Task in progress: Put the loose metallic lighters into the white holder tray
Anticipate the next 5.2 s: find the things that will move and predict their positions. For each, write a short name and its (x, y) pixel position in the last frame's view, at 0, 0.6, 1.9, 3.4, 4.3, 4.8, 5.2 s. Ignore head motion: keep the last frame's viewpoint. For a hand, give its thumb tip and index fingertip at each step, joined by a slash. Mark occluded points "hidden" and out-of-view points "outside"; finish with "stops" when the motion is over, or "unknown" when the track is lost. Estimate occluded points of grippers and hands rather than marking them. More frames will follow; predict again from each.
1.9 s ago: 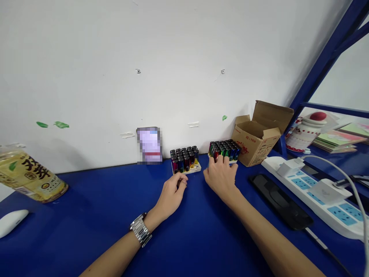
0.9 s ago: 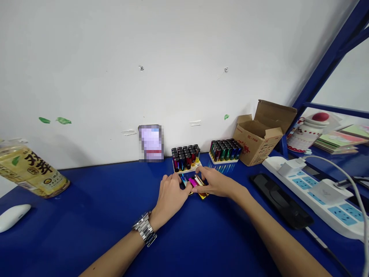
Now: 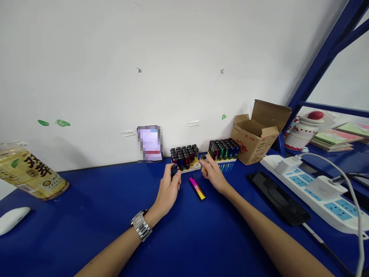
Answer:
blue and gold metallic lighter: (174, 171) (176, 181) (175, 180) (180, 175) (204, 159) (199, 155) (199, 156)
gold metallic lighter: (203, 159) (210, 164) (204, 162) (196, 157) hidden hidden hidden
left hand: (180, 170)/(180, 171) (174, 170)/(172, 190) (172, 168)/(179, 185) (177, 167)/(183, 178) (197, 186)/(200, 178) (200, 191)/(199, 189) (194, 192)/(200, 185)
right hand: (201, 161)/(199, 164) (210, 156)/(212, 167) (205, 156)/(203, 160) (197, 166)/(194, 154) (209, 155)/(210, 157) (201, 161)/(198, 151) (200, 161)/(198, 149)

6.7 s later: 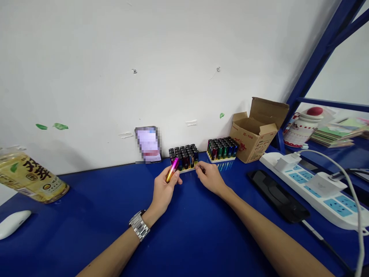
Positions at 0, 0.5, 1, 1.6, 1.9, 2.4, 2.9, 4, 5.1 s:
pink and gold metallic lighter: (172, 170) (168, 173) (171, 177) (172, 178) (179, 180) (203, 158) (199, 159) (199, 161) (202, 169)
white holder tray of lighters: (184, 159) (184, 159) (184, 159) (184, 159) (184, 159) (184, 159) (184, 159) (186, 161) (188, 170)
left hand: (180, 170)/(179, 170) (177, 169)/(174, 178) (176, 175)/(171, 189) (179, 175)/(173, 185) (185, 182)/(179, 175) (184, 182)/(181, 173) (184, 181)/(182, 175) (172, 158)/(173, 154) (176, 173)/(173, 173)
right hand: (197, 167)/(194, 172) (196, 168)/(194, 174) (196, 170)/(194, 176) (194, 170)/(193, 178) (182, 181)/(182, 177) (205, 157)/(204, 157) (200, 161)/(198, 158) (202, 173)/(198, 153) (202, 171)/(204, 170)

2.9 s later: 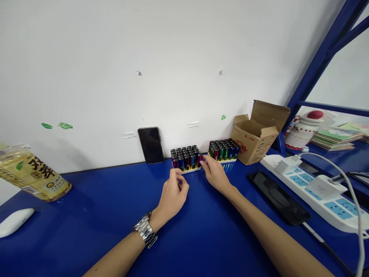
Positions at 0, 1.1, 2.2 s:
pink and gold metallic lighter: (201, 160) (200, 162) (204, 169)
white holder tray of lighters: (186, 161) (188, 162) (190, 170)
left hand: (185, 182)/(184, 175) (174, 159)/(174, 155) (178, 173)/(175, 173)
right hand: (202, 161)/(200, 159) (204, 174)/(199, 154) (204, 172)/(206, 170)

